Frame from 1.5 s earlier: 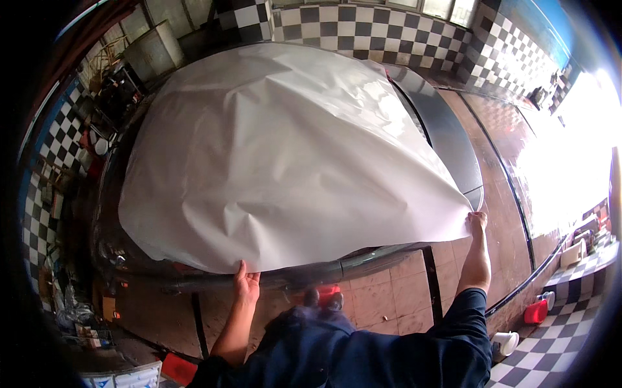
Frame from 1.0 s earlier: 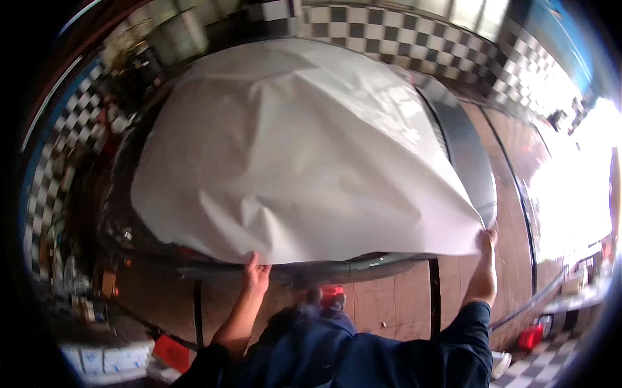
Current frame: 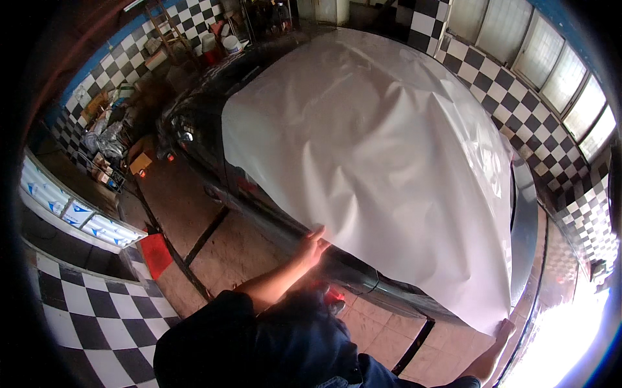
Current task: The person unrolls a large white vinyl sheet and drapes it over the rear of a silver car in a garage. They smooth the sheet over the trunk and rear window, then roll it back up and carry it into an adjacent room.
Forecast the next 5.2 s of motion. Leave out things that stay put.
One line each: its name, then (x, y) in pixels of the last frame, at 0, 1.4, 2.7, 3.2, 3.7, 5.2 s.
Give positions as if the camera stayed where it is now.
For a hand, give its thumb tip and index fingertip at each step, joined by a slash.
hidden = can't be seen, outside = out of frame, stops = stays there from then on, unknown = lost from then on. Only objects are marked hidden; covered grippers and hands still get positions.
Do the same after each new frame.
large white vinyl sheet: (374, 160) (374, 158) (408, 179) (411, 197) (435, 227) (469, 235)
left hand: (323, 228)/(325, 225) (326, 231)/(327, 232) (326, 228)/(328, 229) (334, 231)/(335, 230) (342, 267)/(344, 262) (481, 300)/(471, 293)
right hand: (508, 318)/(504, 324) (530, 323)/(526, 326) (361, 370)/(357, 373) (355, 385)/(355, 387) (356, 356)/(357, 356) (463, 359)/(463, 357)

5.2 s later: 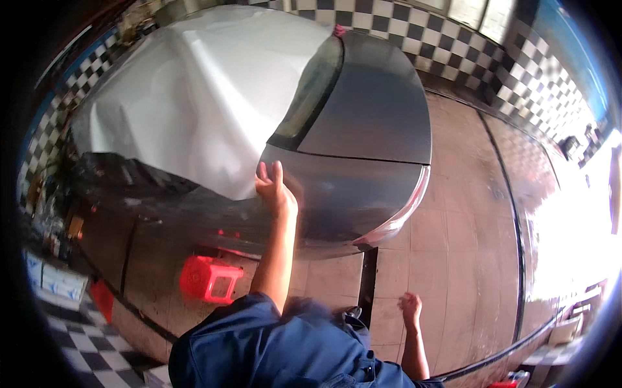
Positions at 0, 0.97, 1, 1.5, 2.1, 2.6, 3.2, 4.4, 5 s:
large white vinyl sheet: (209, 97) (266, 16) (273, 18) (250, 42) (246, 12) (386, 65) (371, 85) (391, 90) (398, 77)
left hand: (277, 163)/(251, 160) (211, 46)/(217, 38) (212, 45)/(217, 37) (249, 86)/(245, 82) (341, 0)/(318, 9) (489, 164)/(476, 173) (433, 222)/(424, 220) (425, 216)/(410, 211) (443, 205)/(420, 199)
right hand: (404, 297)/(406, 293) (347, 64)/(334, 77) (341, 56)/(326, 73) (310, 51)/(306, 56) outside (435, 37)/(432, 30) (419, 93)/(413, 93) (436, 67)/(417, 69) (432, 71)/(414, 75)

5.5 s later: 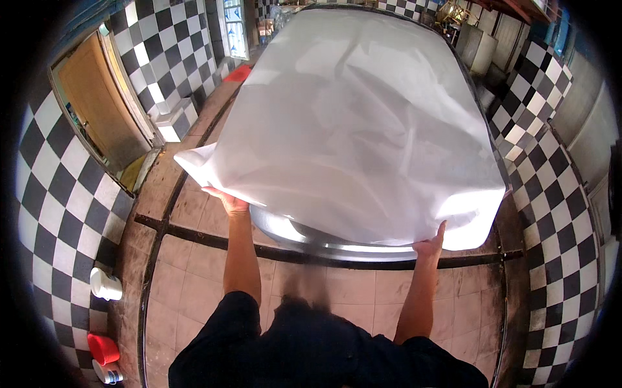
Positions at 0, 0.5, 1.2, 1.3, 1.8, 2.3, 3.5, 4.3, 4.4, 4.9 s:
large white vinyl sheet: (360, 126) (352, 115) (366, 140) (363, 142) (365, 144) (366, 126) (345, 106) (334, 120) stops
left hand: (203, 186)/(226, 161) (211, 191)/(230, 168) (228, 187)/(242, 178) (223, 186)/(235, 178) (216, 176)/(227, 166) (214, 181)/(226, 172) (191, 188)/(194, 180) (194, 206)/(198, 208) (195, 206)/(199, 203) (199, 214)/(205, 206)
right hand: (445, 221)/(431, 215) (470, 215)/(462, 197) (461, 207)/(454, 192) (455, 209)/(447, 199) (437, 232)/(424, 231) (442, 215)/(423, 236) (473, 190)/(471, 181) (469, 198)/(464, 190) (470, 197)/(466, 189) (478, 193)/(475, 183)

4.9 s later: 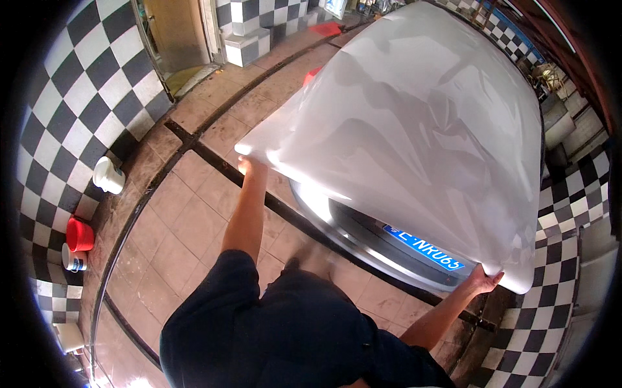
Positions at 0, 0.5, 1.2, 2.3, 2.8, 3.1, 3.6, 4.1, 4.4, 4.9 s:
large white vinyl sheet: (423, 131) (430, 140) (437, 155) (420, 150) (427, 148) (442, 164) (452, 167) (460, 166) (473, 166) (492, 149)
left hand: (239, 153)/(248, 147) (309, 155)/(318, 151) (296, 126)/(308, 123) (274, 134)/(274, 130) (252, 128)/(265, 116) (242, 129)/(263, 115) (297, 153)/(297, 157) (299, 140)/(308, 134) (316, 112)/(320, 106) (321, 84)/(329, 76)
right hand: (503, 272)/(504, 260) (508, 279)/(505, 259) (501, 269)/(497, 253) (492, 270)/(486, 264) (496, 267)/(488, 260) (495, 264)/(494, 253) (501, 260)/(504, 247) (498, 261)/(497, 250) (504, 253)/(503, 242) (525, 238)/(523, 225)

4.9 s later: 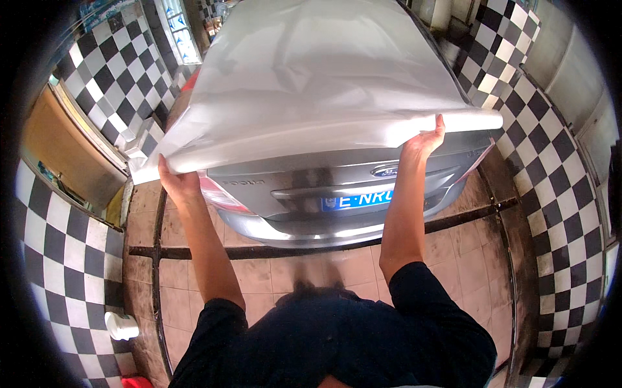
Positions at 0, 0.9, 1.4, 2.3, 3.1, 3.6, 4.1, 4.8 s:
large white vinyl sheet: (321, 78) (332, 115) (341, 118) (328, 93) (288, 103) (284, 109) (275, 109) (286, 94)
left hand: (162, 157)/(168, 144) (168, 179)/(173, 166) (172, 192)/(179, 186) (151, 174)/(163, 165) (153, 193)/(158, 188) (154, 204)/(155, 196) (144, 195)/(150, 184) (176, 189)/(176, 183)
right hand: (443, 116)/(434, 106) (436, 159)/(437, 157) (437, 170)/(428, 165) (449, 127)/(440, 113) (439, 133)/(432, 125) (447, 138)/(439, 125) (449, 145)/(439, 130) (453, 138)/(442, 122)

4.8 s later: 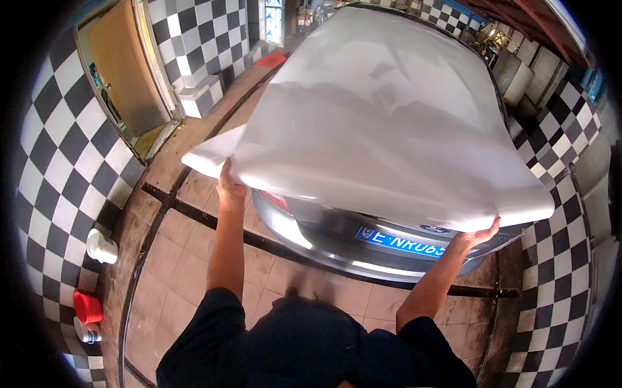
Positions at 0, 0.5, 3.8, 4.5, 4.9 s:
large white vinyl sheet: (379, 121) (392, 104) hidden hidden hidden
left hand: (230, 159)/(231, 152) (205, 96)/(212, 87) unknown
right hand: (498, 219)/(494, 201) (510, 205)/(509, 192) unknown

